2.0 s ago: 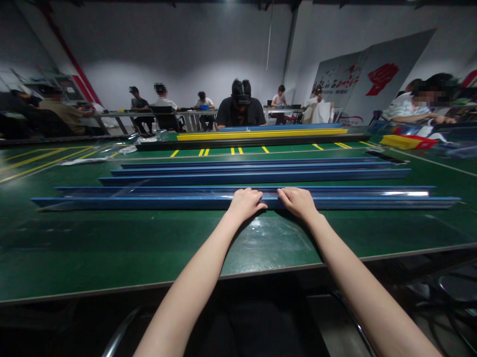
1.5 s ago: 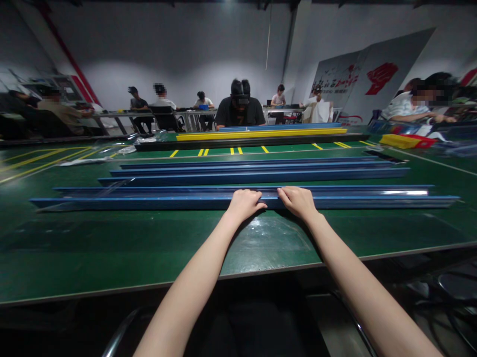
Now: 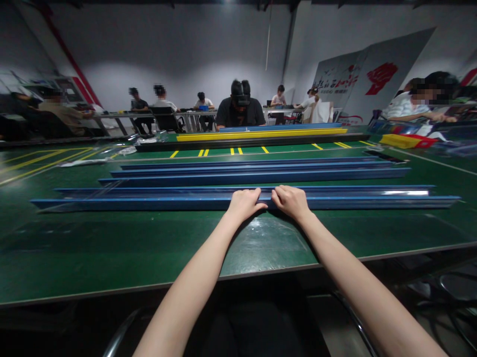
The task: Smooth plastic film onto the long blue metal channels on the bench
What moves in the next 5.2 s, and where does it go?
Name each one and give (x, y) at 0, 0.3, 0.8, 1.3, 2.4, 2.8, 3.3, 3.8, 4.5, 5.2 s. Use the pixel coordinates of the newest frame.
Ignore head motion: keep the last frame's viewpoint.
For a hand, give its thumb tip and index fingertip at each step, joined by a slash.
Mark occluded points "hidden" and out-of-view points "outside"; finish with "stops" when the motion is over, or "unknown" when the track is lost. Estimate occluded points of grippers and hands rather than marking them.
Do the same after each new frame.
long blue metal channel with plastic film: (253, 199) (253, 199) (273, 198) (273, 199) (288, 199) stops
right hand: (273, 192)/(277, 198) (274, 190)/(278, 196) (295, 186)/(297, 195) (284, 188)/(287, 196) (294, 186)/(296, 196) (279, 191)/(283, 200) (279, 191)/(283, 200) (281, 188)/(282, 197) stops

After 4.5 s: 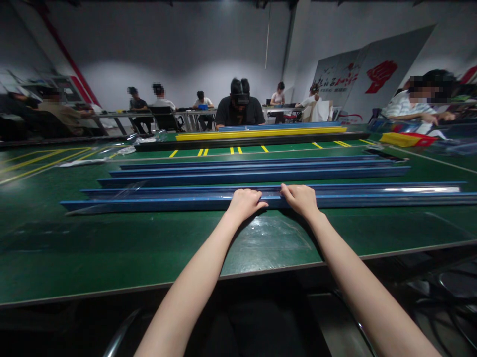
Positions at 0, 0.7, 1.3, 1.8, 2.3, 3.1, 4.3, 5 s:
long blue metal channel with plastic film: (287, 197) (287, 197) (287, 197) (287, 197) (288, 197) (288, 197) (310, 196) (312, 197)
right hand: (281, 187)/(283, 196) (282, 186)/(283, 195) (282, 186)/(284, 194) (283, 187)/(286, 196) (283, 187)/(286, 196) (278, 189)/(282, 197) (301, 185)/(303, 194) (279, 187)/(282, 195)

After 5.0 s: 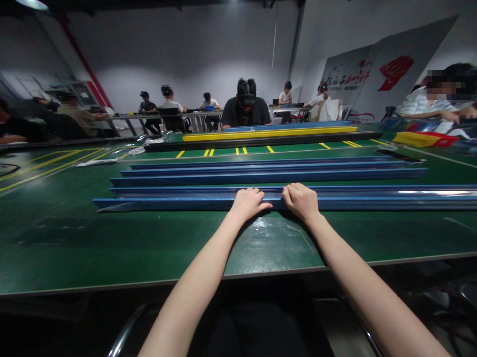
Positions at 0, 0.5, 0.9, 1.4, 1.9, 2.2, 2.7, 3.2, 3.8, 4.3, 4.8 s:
long blue metal channel with plastic film: (319, 199) (318, 200) (318, 200) (324, 199) (332, 198) stops
right hand: (284, 188)/(288, 196) (283, 189)/(287, 197) (284, 187)/(288, 196) (292, 186)/(294, 195) (300, 186)/(302, 195) (299, 185)/(301, 196) (299, 186)/(301, 196) (299, 186)/(301, 195) (299, 186)/(301, 195) (281, 192)/(286, 201) (281, 192)/(284, 200)

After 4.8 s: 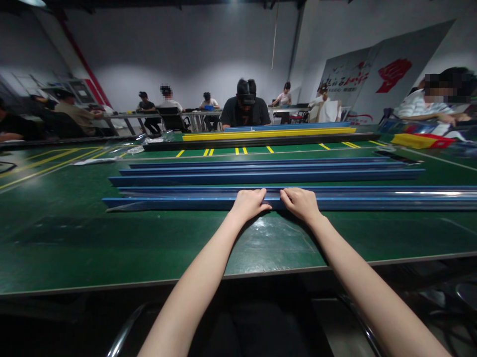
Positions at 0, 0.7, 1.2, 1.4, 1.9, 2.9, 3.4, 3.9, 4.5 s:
long blue metal channel with plastic film: (332, 199) (333, 200) (334, 199) (340, 198) (350, 198) (357, 199) stops
right hand: (281, 192)/(284, 200) (274, 202)/(281, 203) (276, 200)/(284, 203) (281, 198)/(289, 202) (288, 198)/(294, 201) (282, 200)/(292, 203) stops

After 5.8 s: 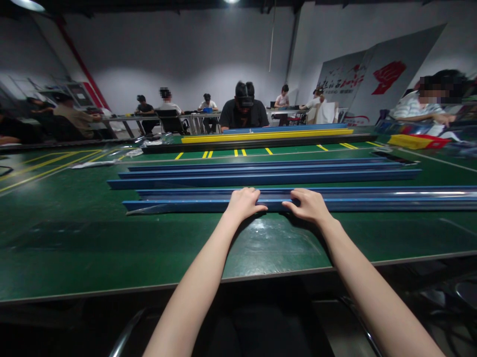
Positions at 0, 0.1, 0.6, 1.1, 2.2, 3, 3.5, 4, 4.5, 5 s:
left hand: (267, 209)/(257, 201) (266, 209)/(256, 202) (258, 213)/(254, 203) (253, 210)/(249, 204) (247, 211)/(240, 204) stops
right hand: (284, 202)/(292, 204) (284, 202)/(292, 204) (283, 202)/(292, 204) (284, 202)/(292, 205) (256, 193)/(263, 201) (259, 196)/(261, 203) (260, 196)/(260, 201) (260, 196)/(262, 202) (256, 199)/(259, 201) (254, 205)/(259, 201)

